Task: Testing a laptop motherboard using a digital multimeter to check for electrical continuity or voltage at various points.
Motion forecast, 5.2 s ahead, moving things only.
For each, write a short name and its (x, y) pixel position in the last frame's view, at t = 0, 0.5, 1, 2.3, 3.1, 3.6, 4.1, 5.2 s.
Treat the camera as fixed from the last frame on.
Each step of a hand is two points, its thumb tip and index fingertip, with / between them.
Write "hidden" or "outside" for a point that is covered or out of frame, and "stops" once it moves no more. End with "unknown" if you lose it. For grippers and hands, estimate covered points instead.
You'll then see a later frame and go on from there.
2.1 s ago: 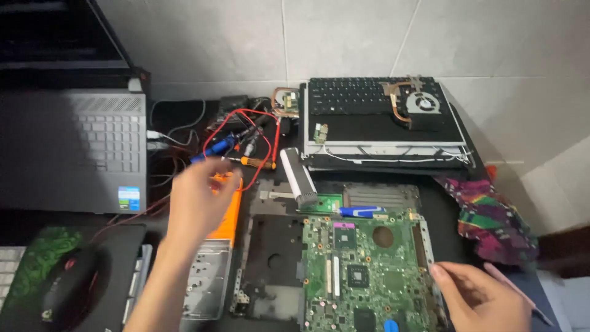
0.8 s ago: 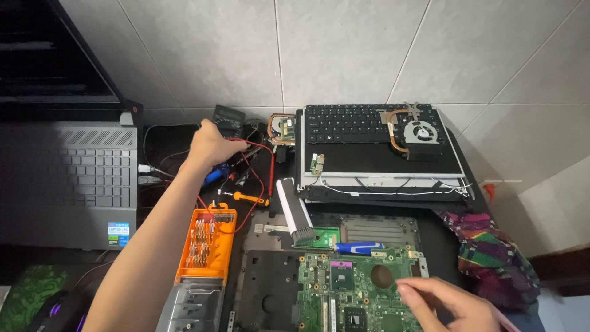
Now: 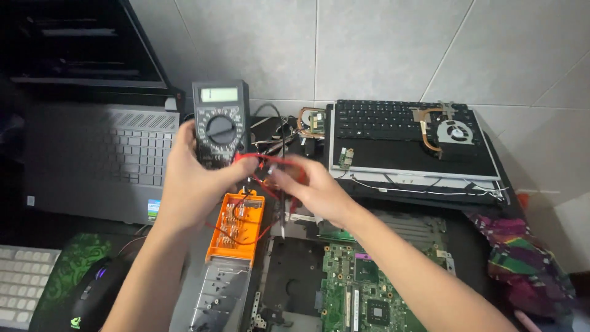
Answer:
black digital multimeter: (221, 126) (242, 184) (284, 267) stops
red test probe: (267, 187) (310, 248) hidden outside (402, 306) (384, 283) (385, 287) (376, 280)
black test probe: hidden hidden hidden outside (299, 308) (305, 302) (316, 302) (326, 298)
left hand: (252, 161)/(223, 125) (238, 194)/(248, 190) (281, 270)/(268, 249) outside (309, 308)/(315, 295) (322, 291)/(320, 294) (324, 302)/(326, 296) (320, 304)/(336, 297)
right hand: (272, 174)/(266, 165) (351, 232)/(345, 261) outside outside (423, 310)/(403, 308) (365, 284)/(368, 285) (361, 286)/(358, 275) (359, 278)/(352, 272)

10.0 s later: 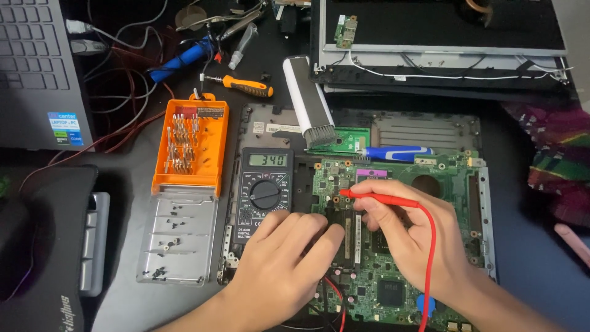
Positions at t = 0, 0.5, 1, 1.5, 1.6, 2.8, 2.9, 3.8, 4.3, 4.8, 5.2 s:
black test probe: (318, 236) (318, 235) (322, 227) (322, 224) (322, 224) (315, 216) stops
left hand: (312, 239)/(335, 230) (312, 239)/(335, 229) (307, 231)/(331, 233) (315, 230)/(330, 231) (320, 231)/(329, 229) (322, 226)/(327, 218) stops

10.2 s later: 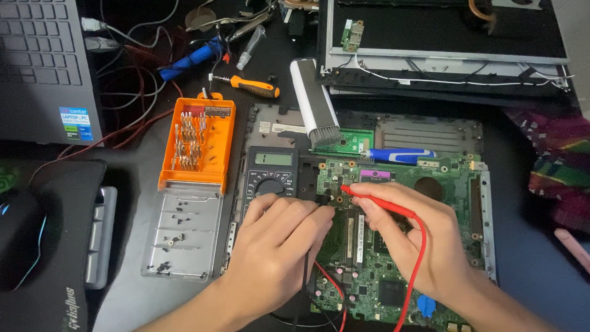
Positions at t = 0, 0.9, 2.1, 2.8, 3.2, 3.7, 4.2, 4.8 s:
red test probe: (378, 201) (377, 201) (377, 202) (378, 201) (391, 200) (469, 294) (449, 303) (441, 299)
black test probe: (318, 211) (318, 209) (317, 208) (317, 209) (320, 211) (347, 321) (346, 319) (344, 310)
left hand: (324, 222)/(331, 213) (321, 217)/(326, 211) (319, 218)/(326, 210) (320, 218)/(328, 212) (321, 224)/(326, 217) (377, 301)/(382, 296) (372, 308)/(371, 302) (369, 294)/(372, 291)
right hand: (366, 203)/(351, 191) (367, 205)/(352, 189) (365, 205)/(351, 189) (364, 205)/(350, 190) (377, 202)/(363, 188) (428, 277)/(431, 276) (420, 281)/(414, 277) (416, 279)/(408, 277)

